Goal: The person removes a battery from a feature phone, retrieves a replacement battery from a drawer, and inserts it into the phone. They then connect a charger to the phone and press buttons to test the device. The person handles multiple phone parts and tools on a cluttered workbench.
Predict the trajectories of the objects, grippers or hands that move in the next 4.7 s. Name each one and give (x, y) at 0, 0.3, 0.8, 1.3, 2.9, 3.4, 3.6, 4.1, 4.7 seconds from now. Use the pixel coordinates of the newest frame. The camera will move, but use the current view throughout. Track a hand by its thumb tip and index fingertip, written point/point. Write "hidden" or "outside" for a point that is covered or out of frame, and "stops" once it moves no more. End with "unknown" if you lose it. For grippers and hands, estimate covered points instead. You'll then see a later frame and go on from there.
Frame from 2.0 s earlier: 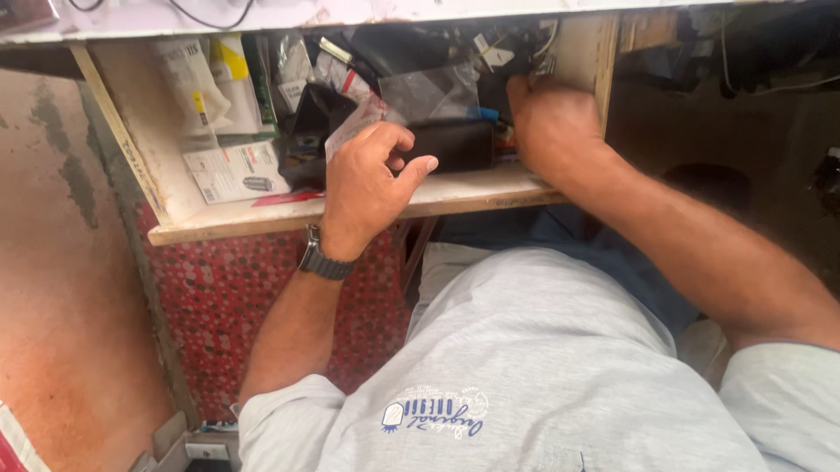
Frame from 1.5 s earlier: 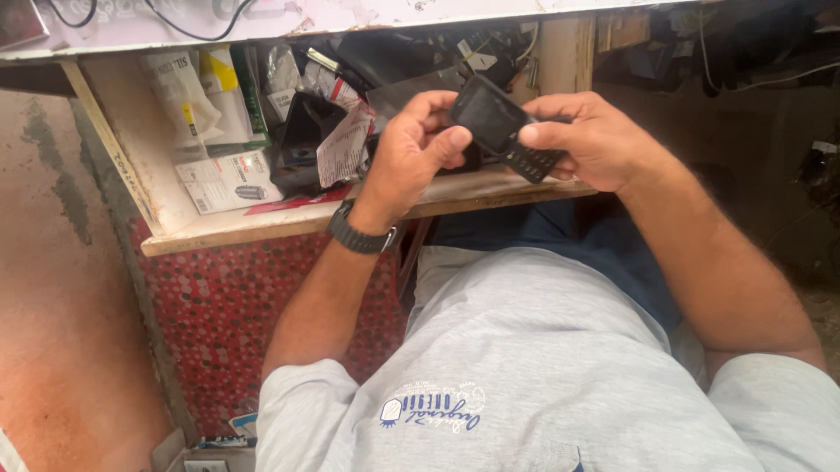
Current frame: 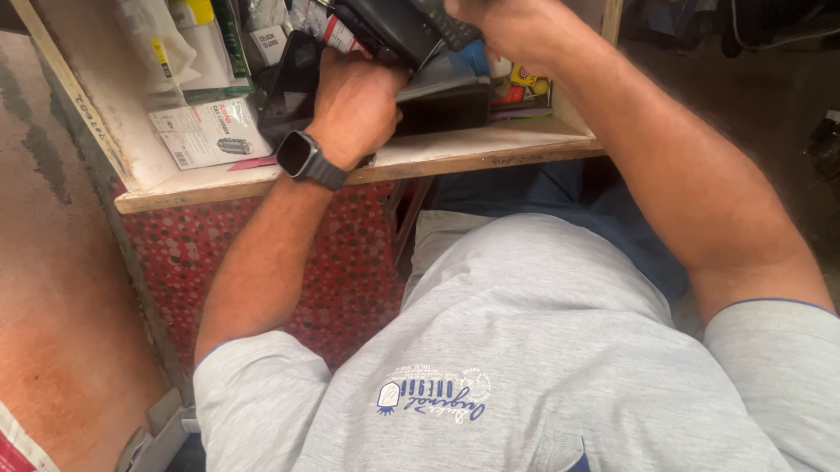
black keypad phone: hidden hidden hidden hidden hidden hidden (429, 92) (431, 92) (460, 91)
stack of smartphones with clear bag and blue card: (440, 100) (431, 105) (412, 104) (423, 101) (422, 112) (421, 126) (415, 132) (441, 133) (446, 135)
left hand: (394, 108)/(397, 94) (389, 134)/(389, 118) (374, 133)/(364, 118) (367, 125)/(365, 107) (371, 128)/(373, 104) (370, 149)/(374, 131) (383, 152)/(380, 122) (449, 226)/(426, 142) (452, 188)/(434, 143)
right hand: (456, 9)/(469, 26) (484, 90)/(459, 66) (470, 91)/(472, 87) (501, 96)/(485, 53) (496, 23)/(506, 24) (488, 130)/(481, 117) (504, 145)/(481, 134) (469, 107)/(473, 79) (500, 104)/(508, 78)

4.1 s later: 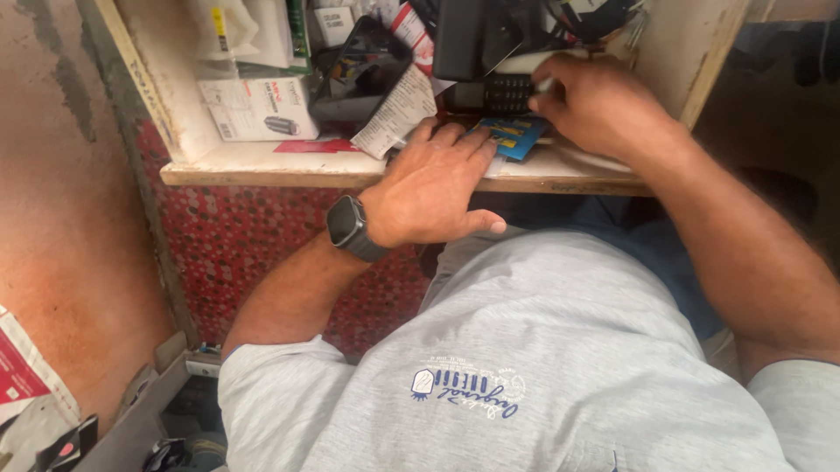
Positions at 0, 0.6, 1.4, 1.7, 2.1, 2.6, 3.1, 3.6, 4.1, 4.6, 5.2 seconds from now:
black keypad phone: (499, 93) (533, 100) (552, 133) (557, 121) (596, 101) (632, 92) (645, 127) (646, 148) (643, 154) (629, 161) (606, 182)
black phone back cover: hidden hidden (554, 122) (560, 111) (581, 92) (611, 85) (612, 121) hidden hidden hidden hidden
stack of smartphones with clear bag and blue card: (505, 138) (509, 140) (432, 126) stops
crumpled printed paper slip: (395, 113) (401, 110) (389, 96) stops
left hand: (499, 230)/(486, 143) (506, 192)/(493, 143) (528, 110)/(542, 88) (526, 116)/(538, 84) (556, 121)/(566, 99) (583, 123)/(592, 84) (602, 131)/(609, 83) (611, 151)/(634, 123) (605, 155)/(629, 129) (601, 163)/(622, 135) (584, 163)/(582, 149)
right hand: (531, 109)/(538, 80) (566, 112)/(578, 86) (553, 157)/(574, 101) (562, 146)/(597, 70) (642, 80)/(665, 25) (670, 100)/outside (616, 159)/(619, 68) (614, 168)/(606, 96) (613, 173)/(599, 104) (609, 172)/(589, 114) (616, 165)/(598, 106)

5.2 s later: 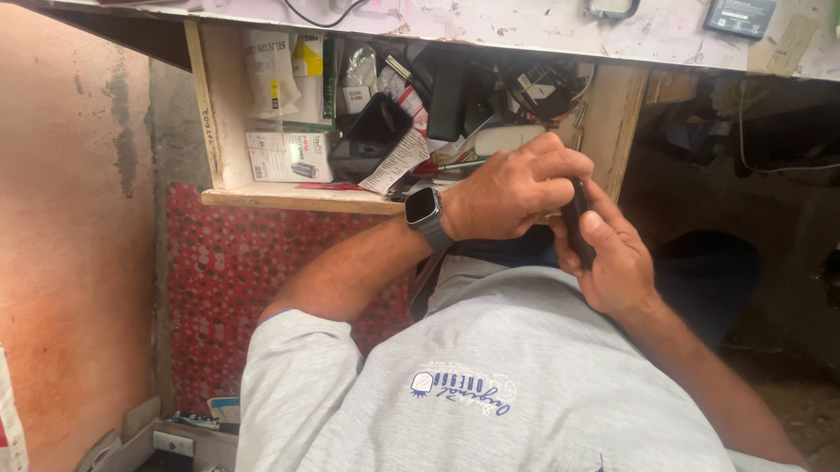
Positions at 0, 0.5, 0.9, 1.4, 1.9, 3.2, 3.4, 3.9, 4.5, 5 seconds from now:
black keypad phone: (577, 220) (577, 191) (578, 186) (579, 189) (583, 190) (569, 199) (561, 205) (551, 208) (581, 183) (605, 172)
left hand: (561, 213)/(557, 198) (562, 194)/(575, 166) (558, 186)/(573, 156) (561, 191)/(574, 165) (561, 189)/(575, 163) (541, 193)/(552, 169) (529, 197)/(546, 172) (523, 197)/(542, 178) (592, 148)/(581, 128) (629, 124)/(619, 111)
right hand: (590, 218)/(572, 175) (587, 217)/(576, 159) (578, 218)/(575, 149) (569, 221)/(581, 155) (570, 220)/(587, 156) (547, 226)/(575, 166) (542, 229)/(567, 172) (541, 229)/(557, 178) (593, 186)/(571, 136) (626, 165)/(595, 128)

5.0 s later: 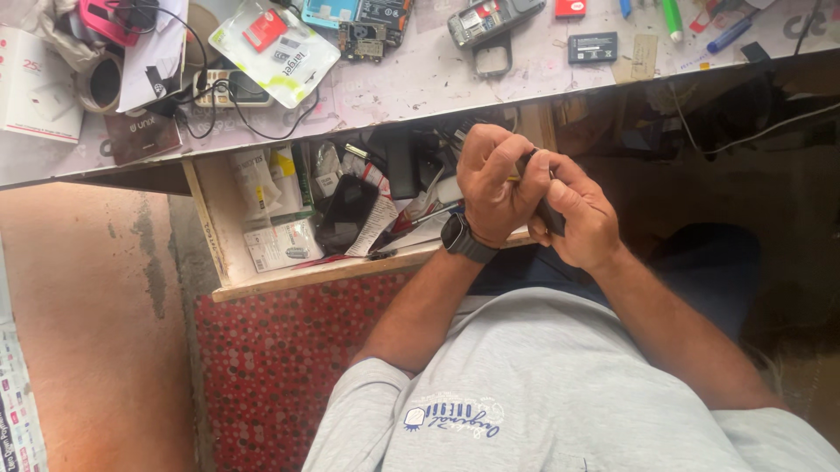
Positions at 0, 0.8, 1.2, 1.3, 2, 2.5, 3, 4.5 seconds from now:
black keypad phone: (542, 194) (535, 150) (530, 119) (532, 109) (579, 77) (598, 104) (608, 90) (510, 171)
black phone back cover: hidden hidden hidden hidden (524, 96) outside hidden hidden
black phone battery: (592, 49) (592, 49) (592, 49) (592, 49) (592, 49) (592, 49) (592, 49) (575, 136)
left hand: (541, 152)/(528, 144) (534, 112)/(519, 107) (532, 103)/(518, 87) (537, 98)/(528, 83) (538, 74)/(526, 48) outside unknown
right hand: (560, 184)/(529, 159) (554, 144)/(540, 113) (545, 123)/(533, 99) (550, 122)/(543, 93) (590, 77)/(591, 40) (613, 104)/(597, 72) (616, 98)/(622, 58) (586, 138)/(581, 131)

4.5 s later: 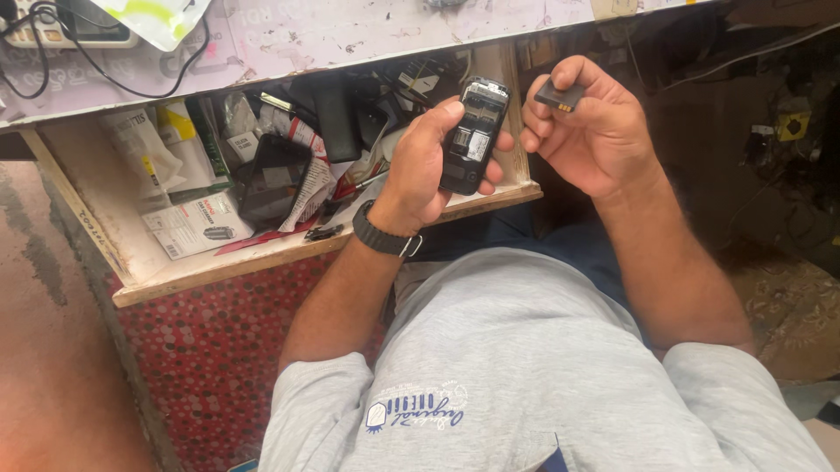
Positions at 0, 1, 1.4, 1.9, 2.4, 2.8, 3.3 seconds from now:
black keypad phone: (474, 136) (503, 159) (472, 161) (509, 117) (511, 111) (507, 117) (502, 117)
black phone battery: (559, 96) (570, 149) (568, 104) (520, 129) (504, 133) (498, 135) (495, 134)
left hand: (452, 103)/(492, 106) (459, 171)/(479, 154) (469, 134)/(507, 139) (468, 80)/(527, 94) (464, 78)/(530, 90) (479, 82)/(517, 117) (502, 102)/(521, 101)
right hand: (572, 98)/(566, 89) (530, 175)/(547, 150) (573, 106)/(561, 77) (536, 124)/(550, 102) (512, 125)/(524, 111) (508, 121)/(508, 111) (508, 118)/(529, 70)

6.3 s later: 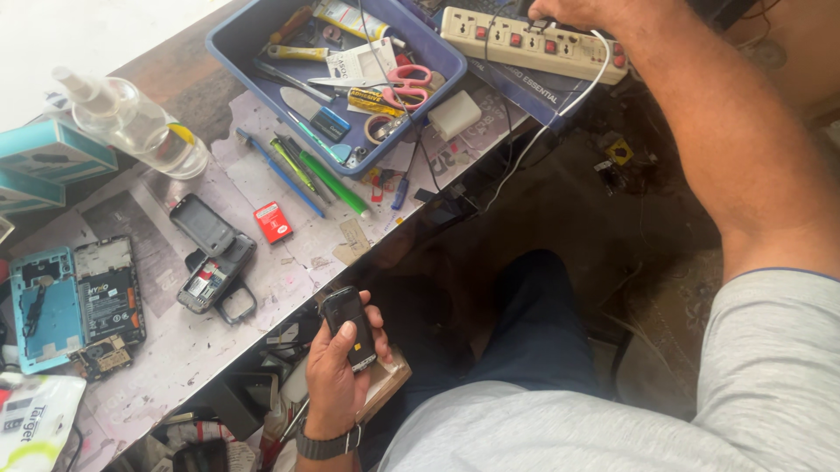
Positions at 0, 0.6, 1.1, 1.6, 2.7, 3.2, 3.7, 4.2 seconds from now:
black keypad phone: (349, 328) (326, 333) (323, 346) (323, 358) (357, 358) (353, 358) (338, 359) (335, 354)
black phone battery: (354, 341) (332, 344) (326, 355) hidden hidden hidden hidden hidden
black charger cable with plug: hidden hidden hidden hidden (371, 395) (376, 390) (377, 379) (375, 371)
left hand: (349, 324)/(363, 295) (324, 331)/(342, 297) (297, 340)/(337, 306) (312, 355)/(313, 305) (338, 362)/(344, 333) (339, 365)/(325, 333) (334, 364)/(294, 338) (335, 359)/(291, 338)
right hand: (548, 9)/(555, 7) outside unknown

